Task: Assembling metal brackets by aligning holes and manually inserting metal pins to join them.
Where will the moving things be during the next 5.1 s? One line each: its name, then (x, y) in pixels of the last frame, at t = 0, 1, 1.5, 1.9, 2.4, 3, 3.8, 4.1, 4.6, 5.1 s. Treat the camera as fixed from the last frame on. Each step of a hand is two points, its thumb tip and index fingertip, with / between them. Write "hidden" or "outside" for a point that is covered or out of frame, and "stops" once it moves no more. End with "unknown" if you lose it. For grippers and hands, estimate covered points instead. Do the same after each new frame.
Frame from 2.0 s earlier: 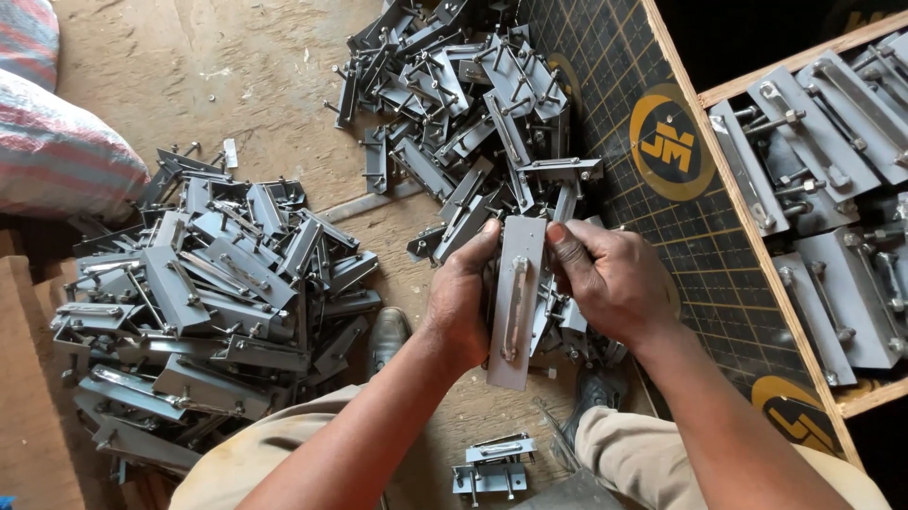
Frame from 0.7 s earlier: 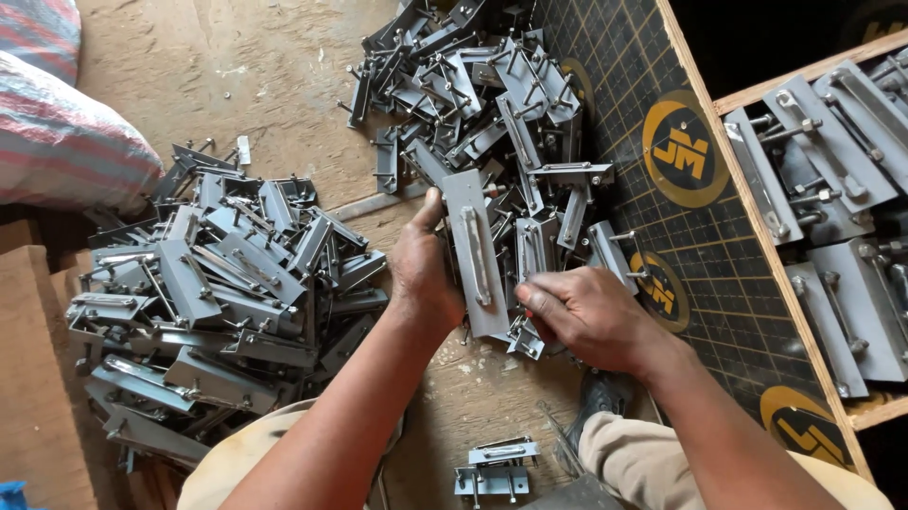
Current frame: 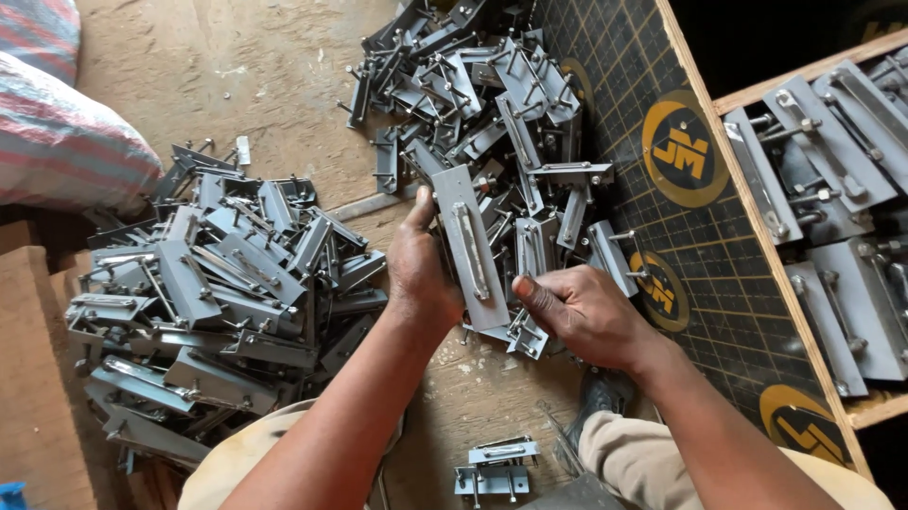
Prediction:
gray metal angle bracket with bolts: (470, 249) (466, 247) (466, 247) (466, 245) (464, 245) (466, 250) (474, 253) (474, 254) (507, 284) (519, 297)
left hand: (426, 182)/(464, 199) (418, 182)/(453, 196) (416, 182)/(449, 196) (419, 182)/(453, 198) (415, 184)/(450, 199) (420, 191)/(456, 205) (428, 190)/(466, 207) (429, 189)/(465, 207) (487, 205)/(511, 229) (512, 218)/(521, 233)
right hand: (517, 285)/(548, 330) (520, 287)/(535, 312) (521, 287)/(528, 299) (513, 290)/(532, 311) (517, 294)/(521, 307) (514, 301)/(529, 319) (515, 296)/(534, 330) (520, 305)/(528, 318) (553, 243)/(559, 214) (563, 245)/(557, 261)

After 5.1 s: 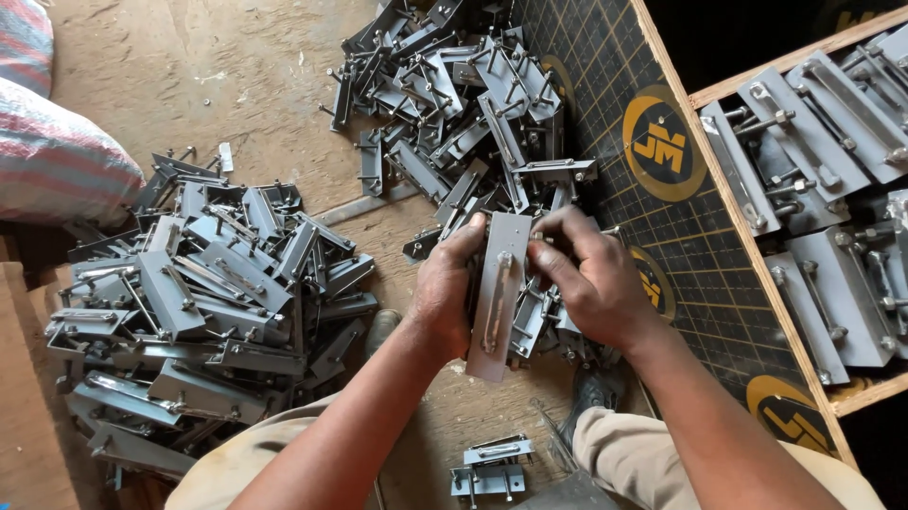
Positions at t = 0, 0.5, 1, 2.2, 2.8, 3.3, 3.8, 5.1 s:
gray metal angle bracket with bolts: (498, 296) (502, 298) (498, 294) (490, 284) (468, 272) (474, 255) (504, 250) (124, 213)
left hand: (488, 217)/(499, 232) (491, 219)/(504, 232) (517, 239)/(510, 236) (506, 230)/(507, 236) (465, 211)/(466, 222) (464, 198)/(466, 200) (445, 228)/(453, 211) (76, 237)/(120, 238)
right hand: (540, 243)/(535, 258) (538, 238)/(532, 253) (564, 216)/(546, 244) (518, 252)/(515, 229) (504, 305)/(510, 301) (509, 256)/(503, 295) (520, 260)/(501, 243) (133, 239)/(95, 225)

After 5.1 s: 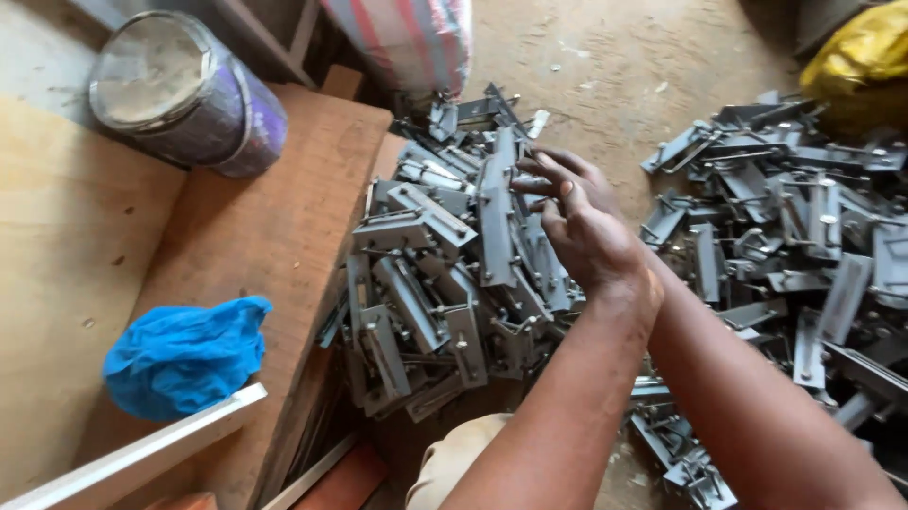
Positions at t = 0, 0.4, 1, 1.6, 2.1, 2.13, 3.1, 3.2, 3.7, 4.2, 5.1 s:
left hand: (566, 178)/(548, 184) (668, 203)/(663, 213) (901, 345)/(865, 348) outside outside outside outside outside outside outside outside
right hand: (555, 192)/(540, 160) (709, 326)/(700, 320) (771, 485)/(793, 506) outside outside outside outside outside outside outside outside

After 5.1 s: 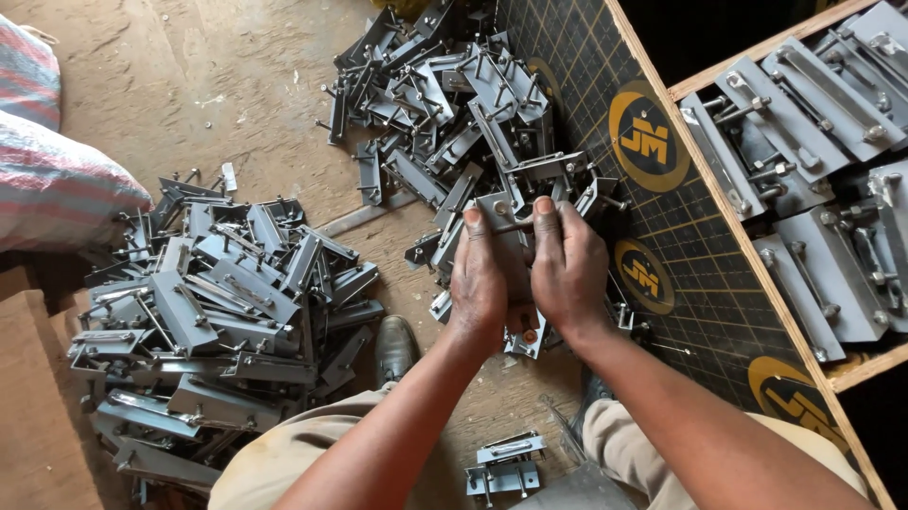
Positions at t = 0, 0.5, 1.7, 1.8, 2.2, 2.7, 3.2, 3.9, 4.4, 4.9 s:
gray metal angle bracket with bolts: (511, 266) (508, 270) (512, 268) (501, 259) (482, 252) (485, 257) (490, 261) (493, 268) (493, 270) (490, 264)
left hand: (465, 210)/(505, 228) (462, 221)/(514, 246) (473, 209)/(515, 231) (462, 199)/(498, 215) (485, 206)/(484, 213) (483, 201)/(493, 215) (495, 203)/(504, 219) (498, 209)/(505, 225) (498, 211)/(506, 227) (487, 204)/(496, 219)
right hand: (545, 201)/(531, 237) (533, 207)/(525, 241) (543, 191)/(531, 232) (535, 189)/(516, 229) (525, 216)/(516, 190) (519, 220)/(521, 210) (521, 210)/(520, 249) (531, 218)/(530, 243) (521, 220)/(527, 244) (516, 236)/(520, 230)

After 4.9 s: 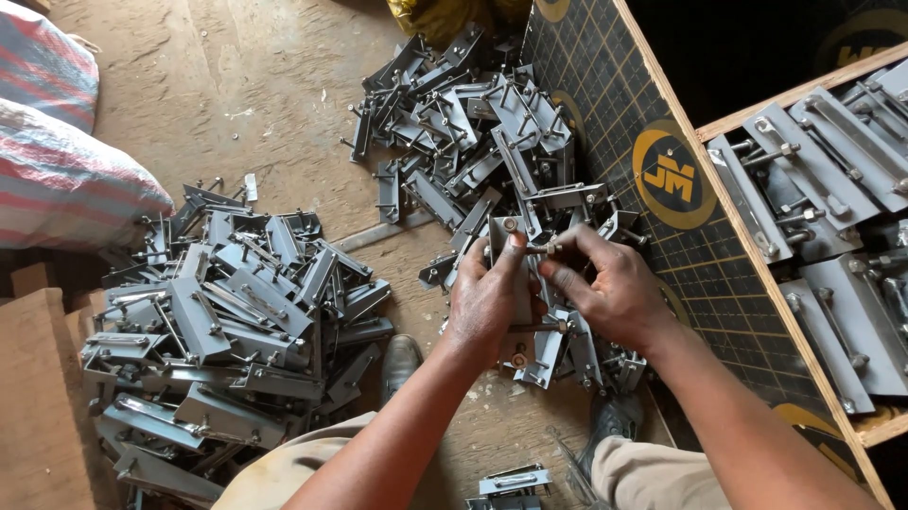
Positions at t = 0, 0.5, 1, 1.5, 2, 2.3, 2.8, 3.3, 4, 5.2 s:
gray metal angle bracket with bolts: (515, 290) (516, 294) (518, 298) (521, 299) (515, 293) (504, 283) (489, 276) (490, 277) (495, 278) (491, 260)
left hand: (517, 231)/(523, 246) (521, 238)/(525, 256) (521, 237)/(525, 255) (525, 240)/(531, 258) (520, 236)/(526, 254) (500, 223)/(504, 236) (477, 214)/(484, 232) (478, 217)/(486, 233) (480, 225)/(484, 239) (479, 211)/(478, 219)
right hand: (544, 264)/(547, 259) (545, 253)/(547, 264) (549, 248)/(547, 277) (548, 246)/(549, 278) (541, 260)/(544, 265) (540, 278)/(544, 289) (525, 289)/(538, 307) (527, 299)/(544, 309) (521, 304)/(533, 307) (527, 273)/(531, 280)

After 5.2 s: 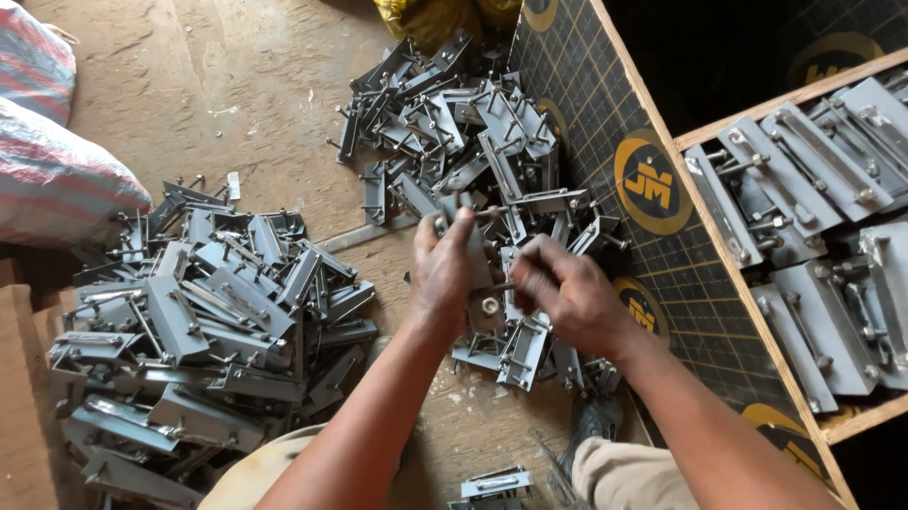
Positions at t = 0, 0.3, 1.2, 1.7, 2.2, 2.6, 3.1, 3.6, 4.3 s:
gray metal angle bracket with bolts: (475, 261) (486, 259) (497, 243) (479, 257) (483, 260) (488, 260) (494, 266) (511, 276) (511, 274)
left hand: (464, 212)/(463, 220) (476, 215)/(463, 220) (483, 203)/(479, 211) (473, 214)/(463, 224) (479, 212)/(476, 223) (489, 211)/(482, 223) (531, 249)/(491, 225) (541, 267)/(518, 230) (543, 274)/(509, 194)
right hand: (510, 273)/(514, 281) (506, 281)/(523, 291) (530, 253)/(540, 288) (522, 260)/(525, 281) (514, 278)/(530, 292) (521, 262)/(536, 290) (539, 240)/(553, 215) (573, 218)/(556, 259) (565, 223)/(560, 236)

